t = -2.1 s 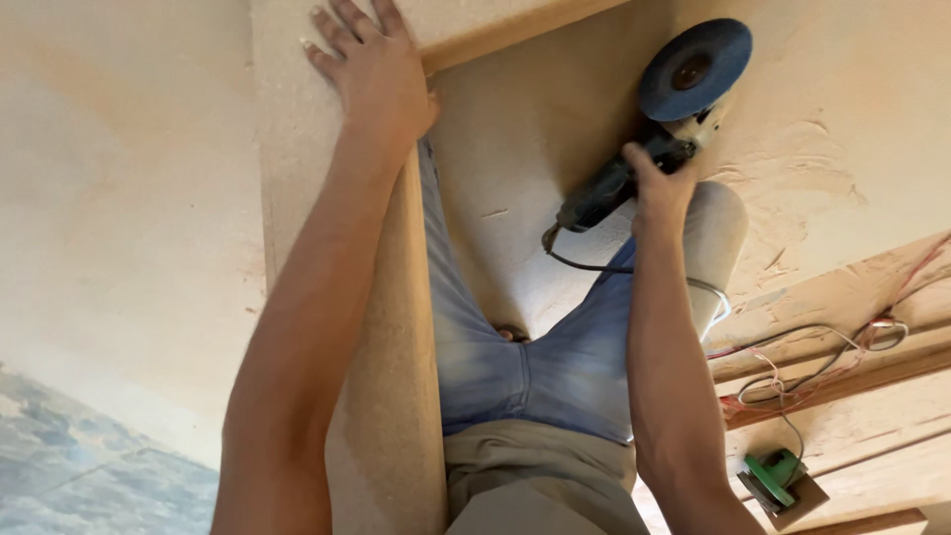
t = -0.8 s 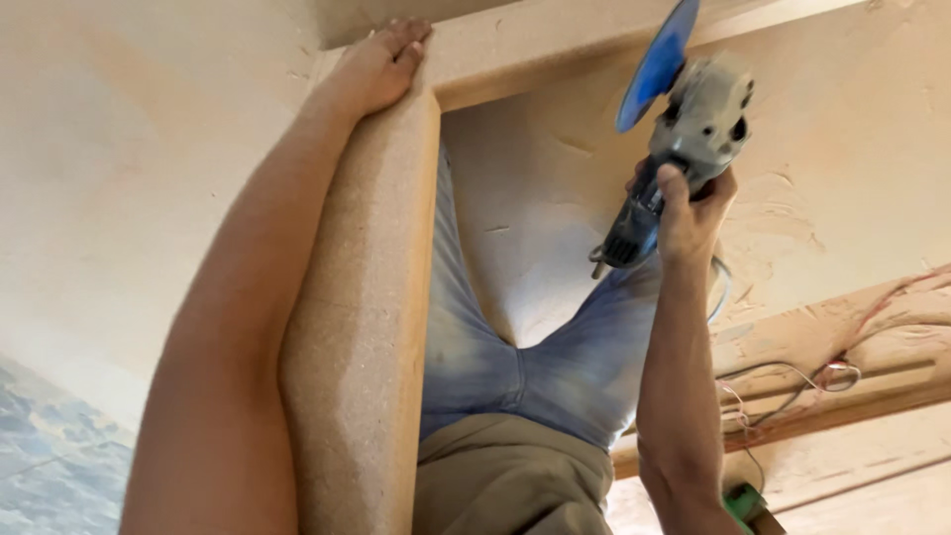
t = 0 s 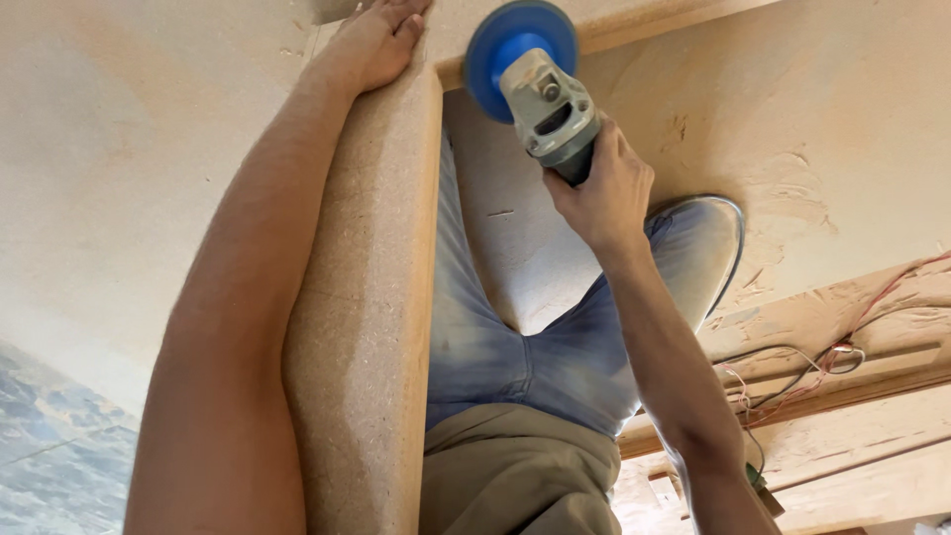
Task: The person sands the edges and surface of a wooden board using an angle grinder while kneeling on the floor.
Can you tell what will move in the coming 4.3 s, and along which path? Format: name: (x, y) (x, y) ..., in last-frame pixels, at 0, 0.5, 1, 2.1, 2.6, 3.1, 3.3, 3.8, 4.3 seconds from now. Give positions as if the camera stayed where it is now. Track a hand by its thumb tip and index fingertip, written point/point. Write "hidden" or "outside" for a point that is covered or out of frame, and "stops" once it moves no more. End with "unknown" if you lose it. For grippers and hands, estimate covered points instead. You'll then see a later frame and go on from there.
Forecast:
angle grinder with blue sanding disc: (553, 126) (548, 122) (830, 62) (657, 102) (626, 103) (542, 119) (705, 86) (936, 135) outside
L-shaped wooden board: (379, 215) (375, 214) (372, 212) (361, 214) (377, 212) (362, 217) (361, 208) (352, 161) (359, 162)
left hand: (417, 19)/outside (415, 24)/outside (415, 19)/outside (405, 26)/outside (419, 20)/(417, 14) (402, 22)/outside (401, 18)/outside (553, 63)/outside (558, 79)/outside
right hand: (549, 165)/(593, 112) (551, 165)/(591, 108) (769, 102)/(827, 55) (641, 135)/(687, 105) (609, 151)/(661, 110) (554, 163)/(592, 103) (674, 129)/(730, 94) (889, 144)/(915, 127) outside

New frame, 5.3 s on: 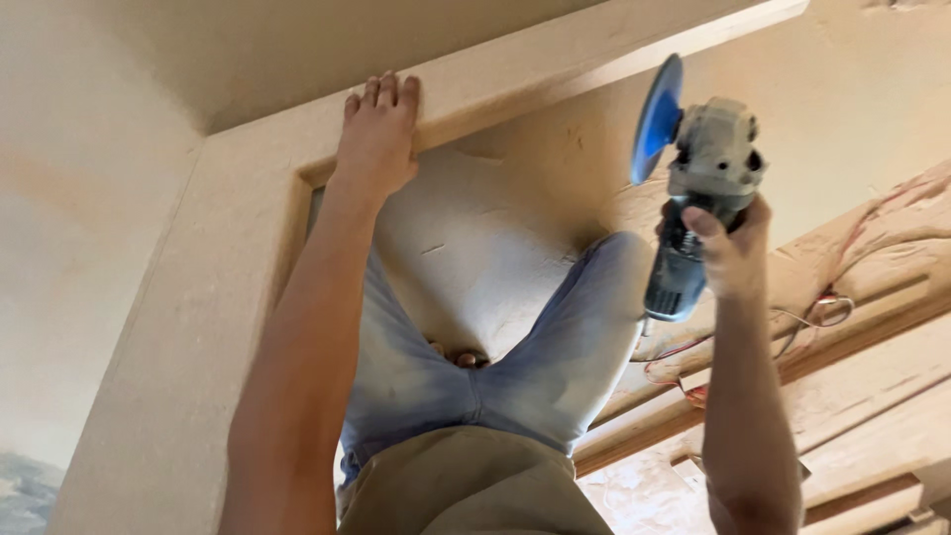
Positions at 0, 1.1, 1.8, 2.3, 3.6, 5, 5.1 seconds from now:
angle grinder with blue sanding disc: (707, 181) (622, 135) (762, 78) (860, 60) (829, 97) (831, 90) (820, 92)
L-shaped wooden board: (220, 275) (216, 248) (220, 242) (222, 233) (206, 256) (204, 244) (204, 247)
right hand: (689, 210)/(694, 180) (614, 177)/(661, 142) (727, 121)/(791, 87) (815, 97)/(887, 52) (780, 143)/(843, 104) (777, 134)/(835, 98) (763, 135)/(818, 101)

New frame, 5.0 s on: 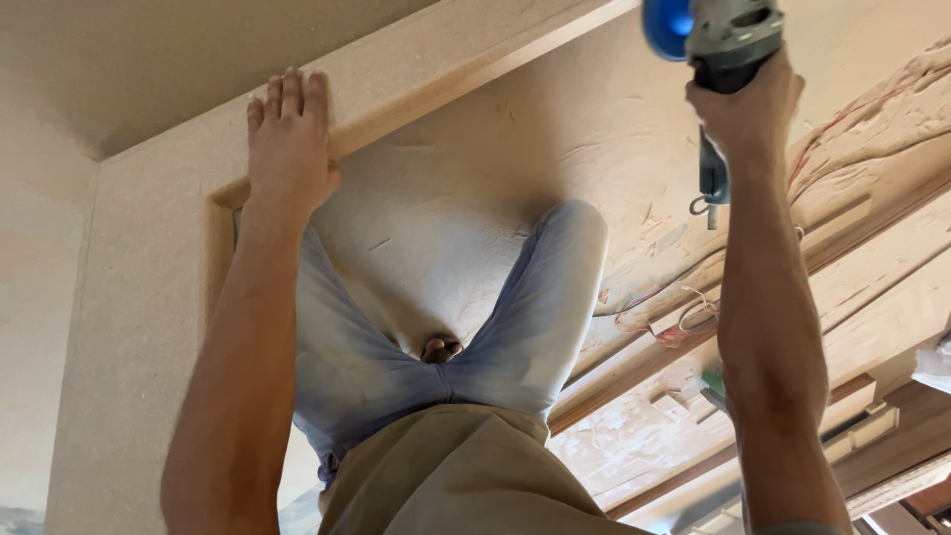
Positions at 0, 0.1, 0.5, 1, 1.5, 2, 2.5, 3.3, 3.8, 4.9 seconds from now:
angle grinder with blue sanding disc: (731, 42) (721, 46) (560, 110) (757, 15) (651, 63) (758, 18) (812, 4) (462, 152) (673, 53) (460, 122)
L-shaped wooden board: (140, 297) (139, 300) (146, 296) (150, 301) (148, 294) (148, 301) (154, 295) (155, 318) (146, 290) (156, 311)
right hand: (689, 91)/(736, 49) (676, 94)/(721, 55) (564, 151)/(600, 102) (722, 60)/(771, 12) (637, 101)/(681, 63) (719, 70)/(760, 23) (761, 54)/(813, 16) (481, 193)/(505, 145) (653, 108)/(700, 55) (471, 178)/(501, 125)

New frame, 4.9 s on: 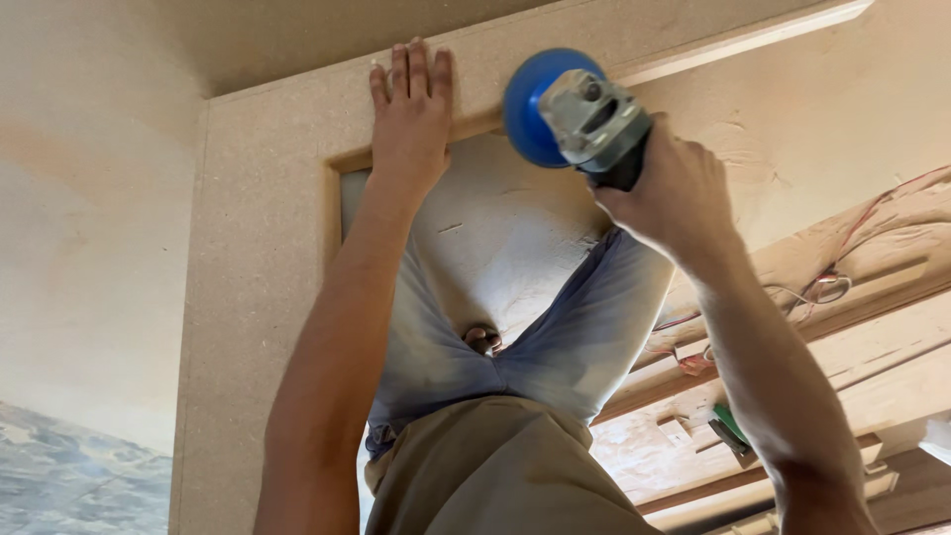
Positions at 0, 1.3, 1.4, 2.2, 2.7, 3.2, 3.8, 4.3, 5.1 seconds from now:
angle grinder with blue sanding disc: (600, 131) (778, 80) (704, 94) (729, 96) outside (859, 68) (945, 35) outside (740, 120)
L-shaped wooden board: (257, 260) (254, 245) (257, 250) (254, 226) (253, 221) (246, 220) (257, 222) (244, 239) (221, 251)
left hand: (437, 140)/(443, 50) (442, 136)/(446, 44) (440, 134)/(444, 41) (444, 128)/(450, 36) (437, 133)/(443, 39) (434, 136)/(440, 35) (434, 130)/(441, 34) (424, 145)/(430, 50) (419, 129)/(427, 40)
right hand: (599, 188)/(641, 140) (761, 149)/(816, 95) (699, 162)/(745, 104) (718, 154)/(762, 106) outside (850, 137)/(899, 85) (923, 116)/outside outside (693, 151)/(729, 113)

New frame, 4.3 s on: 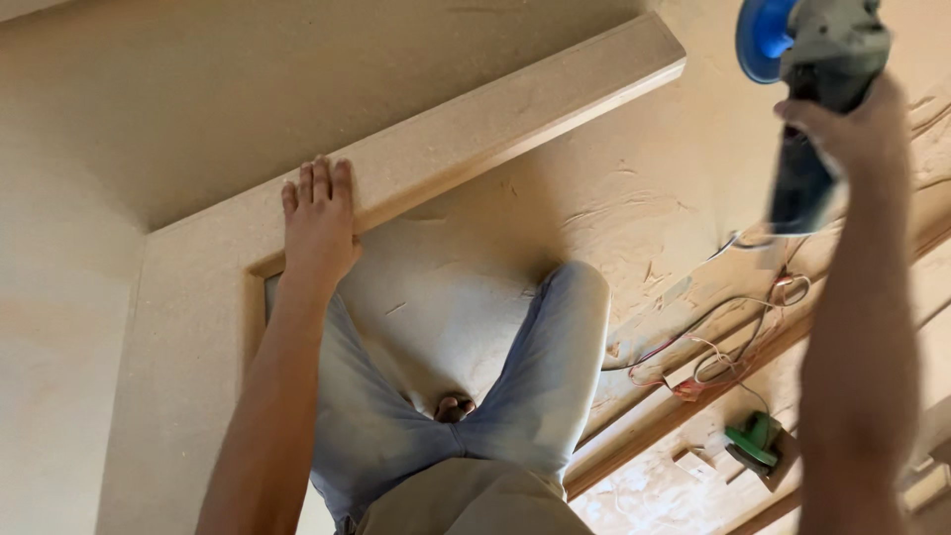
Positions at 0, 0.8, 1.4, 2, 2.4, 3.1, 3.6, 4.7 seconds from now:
angle grinder with blue sanding disc: (826, 68) (601, 178) (596, 155) (676, 128) (494, 198) (626, 135) (612, 136) (668, 117)
L-shaped wooden board: (181, 357) (161, 372) (149, 351) (142, 351) (145, 359) (140, 349) (129, 337) (130, 336)
left hand: (351, 240)/(339, 162) (343, 228)/(335, 155) (335, 226)/(337, 155) (328, 227)/(334, 158) (333, 221)/(337, 156) (327, 222)/(335, 154) stops
right hand: (785, 117)/(813, 83) (569, 210)/(594, 174) (584, 192)/(622, 158) (646, 164)/(688, 128) (519, 238)/(541, 186) (606, 174)/(647, 136) (607, 176)/(645, 135) (652, 160)/(689, 117)

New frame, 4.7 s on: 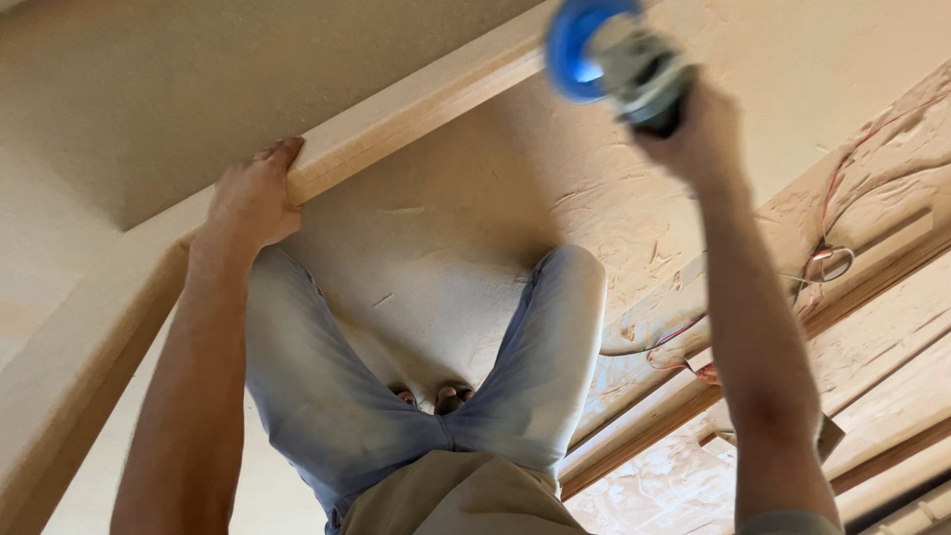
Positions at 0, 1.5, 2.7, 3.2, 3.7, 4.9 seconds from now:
angle grinder with blue sanding disc: (648, 86) (763, 96) (472, 163) (769, 39) (419, 206) (579, 132)
L-shaped wooden board: (92, 327) (116, 346) (137, 345) (131, 345) (128, 354) (125, 342)
left hand: (287, 211)/(294, 139) (298, 213)/(297, 139) (312, 216)/(287, 133) (308, 216)/(284, 133) (304, 217)/(279, 134) (299, 221)/(277, 131)
right hand: (632, 133)/(671, 84) (743, 114)/(766, 96) (487, 217)/(521, 171) (739, 77)/(773, 54) (450, 248)/(474, 198) (567, 180)/(605, 137)

